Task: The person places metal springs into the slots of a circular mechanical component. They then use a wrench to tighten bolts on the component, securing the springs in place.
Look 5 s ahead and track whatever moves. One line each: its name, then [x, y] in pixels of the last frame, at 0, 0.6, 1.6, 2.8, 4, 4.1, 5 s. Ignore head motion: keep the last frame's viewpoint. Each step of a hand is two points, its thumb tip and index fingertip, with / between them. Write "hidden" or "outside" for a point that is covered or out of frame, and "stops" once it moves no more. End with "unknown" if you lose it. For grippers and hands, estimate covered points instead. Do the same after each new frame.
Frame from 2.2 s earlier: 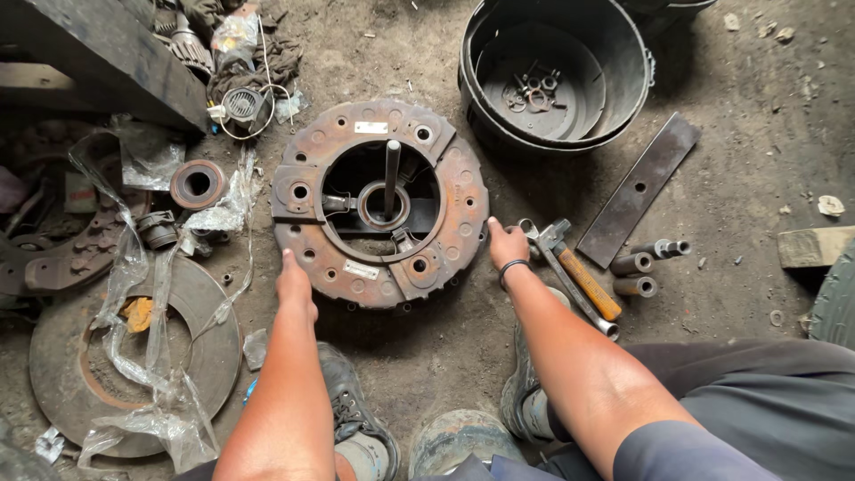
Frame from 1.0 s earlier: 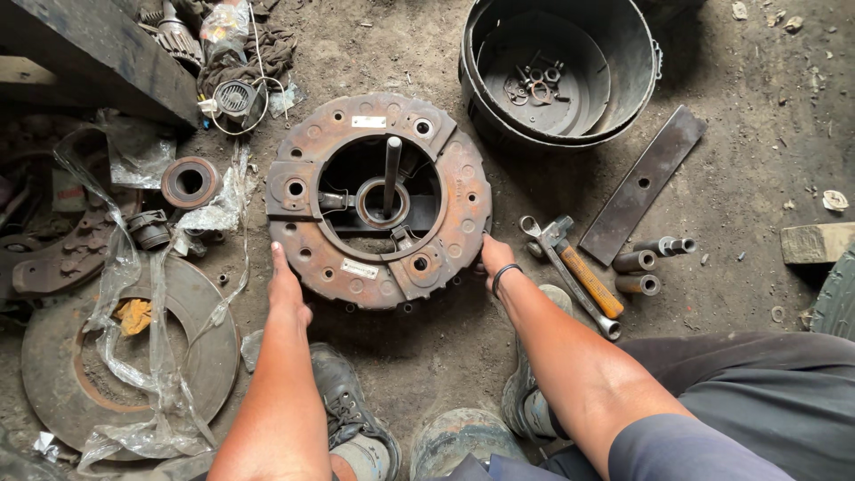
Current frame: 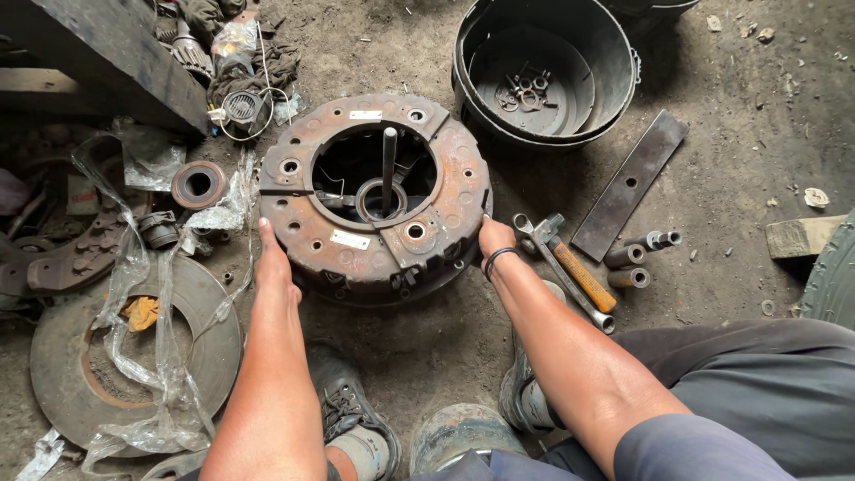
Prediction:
rusty round clutch cover: [374, 195] [371, 196] [371, 198] [313, 135] outside outside [26, 417]
left hand: [260, 218]/[278, 251] [245, 236]/[275, 240] [251, 237]/[271, 227] [187, 269]/[223, 234] [112, 447]/[142, 410] [141, 453]/[164, 413] [355, 251]/[345, 253]
right hand: [485, 214]/[479, 223] [490, 205]/[472, 212] [489, 186]/[466, 189] [486, 89]/[452, 96] outside outside [376, 265]/[386, 266]

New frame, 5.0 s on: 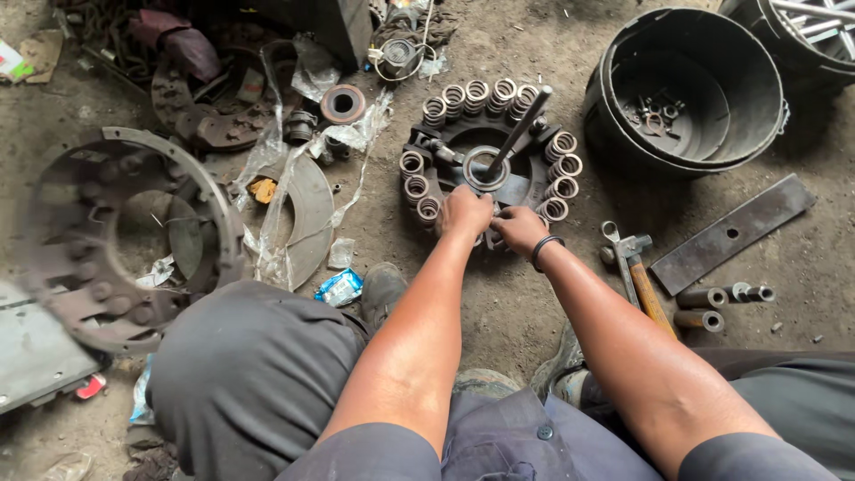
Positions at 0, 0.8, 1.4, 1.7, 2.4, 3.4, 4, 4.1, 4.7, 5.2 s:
metal coil spring: hidden hidden [542, 230] [548, 232] [554, 218] [533, 230] [522, 206] [509, 205] [508, 201] [529, 209]
left hand: [487, 196]/[472, 197] [457, 193]/[447, 198] [457, 201]/[451, 201] [471, 198]/[465, 201] [497, 184]/[488, 191] [534, 197]/[536, 204] [514, 192]/[521, 205] [508, 192]/[506, 202] [511, 185]/[508, 184] [535, 185]/[533, 194]
right hand: [489, 219]/[493, 225] [520, 231]/[527, 236] [571, 229]/[582, 226] [553, 230]/[567, 217] [571, 215]/[564, 211] [554, 222]/[542, 208] [562, 217]/[554, 213] [584, 214]/[577, 210] [584, 204]/[575, 206] [583, 179]/[568, 187]

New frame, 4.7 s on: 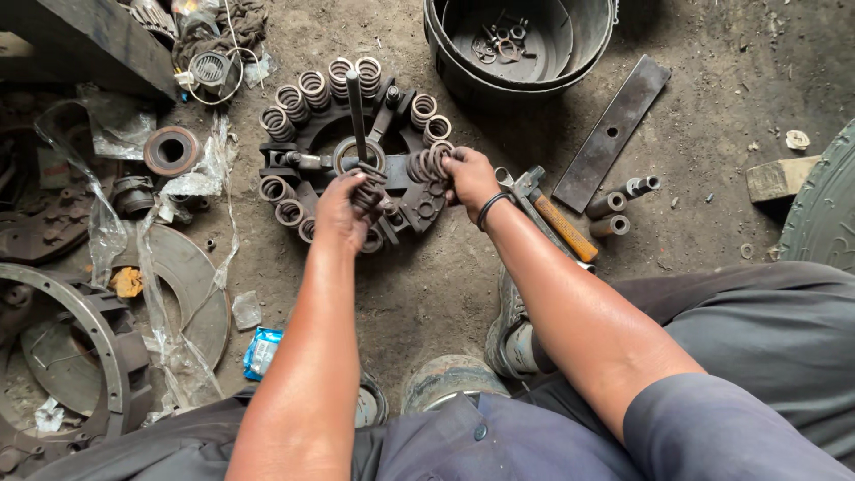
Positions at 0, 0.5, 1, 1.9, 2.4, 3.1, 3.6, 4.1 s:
metal coil spring: [366, 190] [382, 195] [371, 192] hidden hidden hidden [379, 186] [407, 196]
metal coil spring: [430, 163] [410, 172] [438, 180] [439, 164] [434, 164] [442, 162] [452, 167] [444, 154]
left hand: [360, 173]/[360, 171] [375, 168]/[382, 175] [362, 165]/[376, 168] [456, 193]/[426, 161] [458, 182]/[419, 153] [467, 186]/[427, 167] [366, 154]/[374, 161] [396, 185]/[397, 179]
right hand: [443, 158]/[437, 163] [419, 143]/[413, 153] [442, 144]/[414, 158] [464, 117]/[438, 146] [462, 111]/[428, 139] [465, 111]/[439, 139] [453, 139]/[440, 150] [438, 143]/[452, 147]

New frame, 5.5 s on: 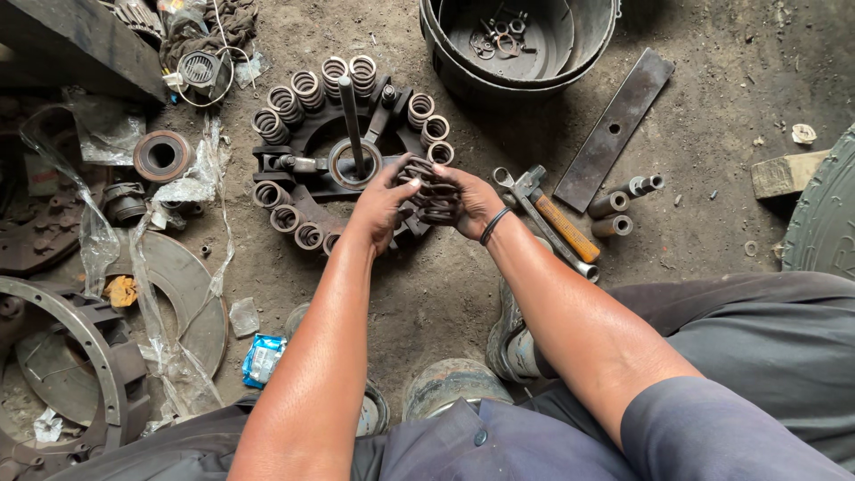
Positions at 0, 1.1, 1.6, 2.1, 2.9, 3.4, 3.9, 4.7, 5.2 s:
metal coil spring: [421, 184] [427, 165] [516, 56] [443, 31] stops
metal coil spring: [441, 200] [452, 199] [540, 37] [524, 16] [524, 16] [524, 16] [524, 16] [524, 16] hidden
bunch of three coil springs: [321, 240] [321, 240] [321, 240] [321, 240] [332, 251] [355, 229] [392, 212] [514, 38] [510, 33]
pair of coil springs: [275, 206] [275, 206] [275, 206] [275, 206] [275, 206] [275, 206] [275, 206] [269, 202] [266, 221]
left hand: [420, 182]/[412, 152] [434, 196]/[418, 161] [329, 181]/[312, 174] [302, 234]/[285, 229] [323, 258]/[308, 250] [333, 234]/[332, 229] [384, 213]/[387, 200] [281, 225]/[248, 200] [279, 229]/[267, 219]
right hand: [440, 166]/[427, 173] [449, 163]/[440, 173] [563, 29]/[536, 33] [399, 176]/[401, 175] [370, 282]/[368, 254] [377, 215]/[382, 213] [400, 178]/[395, 190] [555, 33]/[548, 33] [382, 213]/[386, 214]

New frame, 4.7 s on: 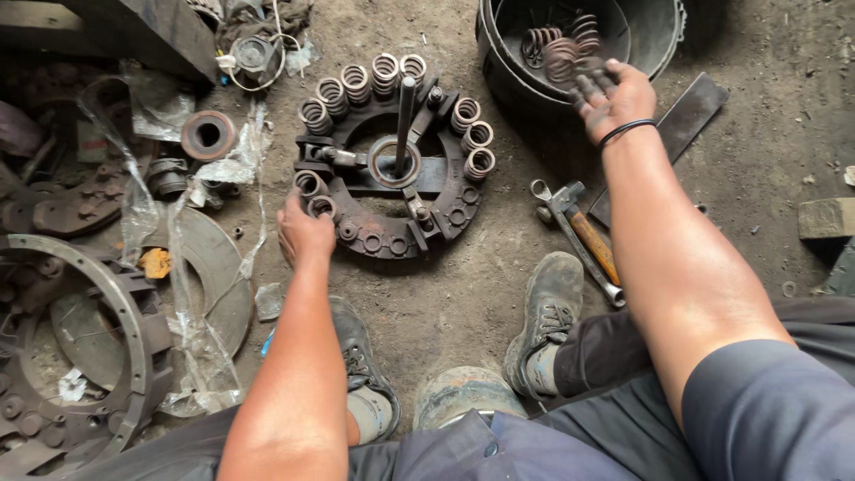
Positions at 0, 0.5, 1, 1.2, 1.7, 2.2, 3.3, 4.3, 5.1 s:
pair of coil springs: [314, 195] [308, 213] [438, 230] [454, 220] [528, 138] [613, 49] stops
pair of coil springs: [478, 148] [478, 148] [478, 148] [478, 148] [478, 148] [484, 152] [578, 41] hidden [575, 58]
metal coil spring: [465, 114] [465, 114] [465, 114] [465, 114] [465, 114] [465, 114] [465, 114] [556, 58] [584, 86]
metal coil spring: [315, 115] [315, 115] [315, 115] [315, 115] [315, 115] [315, 115] [315, 115] [309, 111] [373, 158]
left hand: [323, 218]/[295, 191] [320, 223]/[310, 212] [430, 226]/[427, 215] [442, 212]/[441, 204] [436, 196]/[426, 199] [452, 228]/[439, 215] [443, 228]/[433, 220] [318, 127]/[302, 111] [345, 150]/[354, 152]
right hand: [614, 64]/[606, 63] [421, 219]/[423, 220] [444, 187]/[428, 207] [459, 185]/[444, 200] [551, 107]/[532, 113] [493, 150]/[496, 133] [544, 86]/[561, 67] [540, 67]/[549, 52] [392, 187]/[405, 156]

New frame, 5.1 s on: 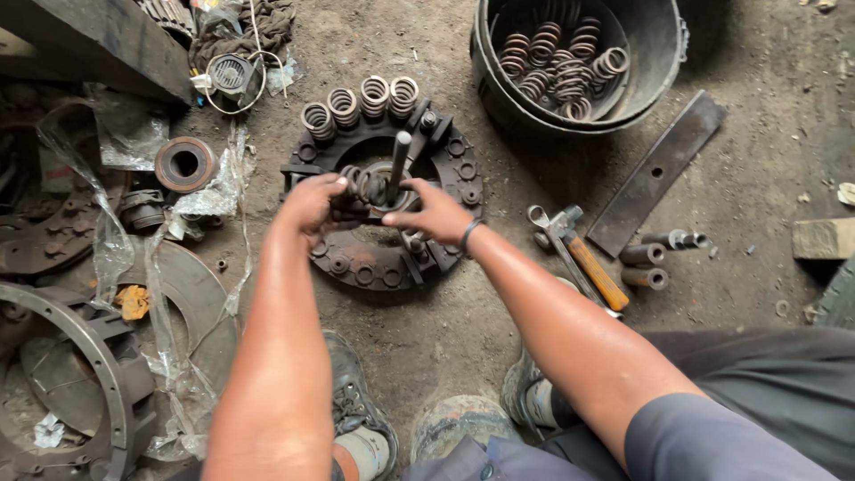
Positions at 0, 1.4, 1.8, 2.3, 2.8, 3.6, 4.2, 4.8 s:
metal coil spring: [367, 187] [463, 253] [445, 252] [484, 183] [534, 133] [570, 87] stops
pair of coil springs: [330, 114] [330, 114] [330, 114] [330, 114] [330, 114] [347, 101] [399, 196] [452, 221]
left hand: [338, 178]/[348, 179] [415, 254]/[405, 246] [424, 240]/[422, 235] [407, 225]/[406, 220] [367, 176]/[359, 167] [351, 132]/[344, 100] [372, 186]/[376, 184] [422, 211]/[416, 198]
right hand: [388, 218]/[402, 183] [460, 275]/[481, 248] [443, 261]/[441, 249] [502, 179]/[490, 195] [554, 109]/[530, 124] [446, 202]/[447, 210] [425, 194]/[423, 201] [474, 187]/[457, 206]

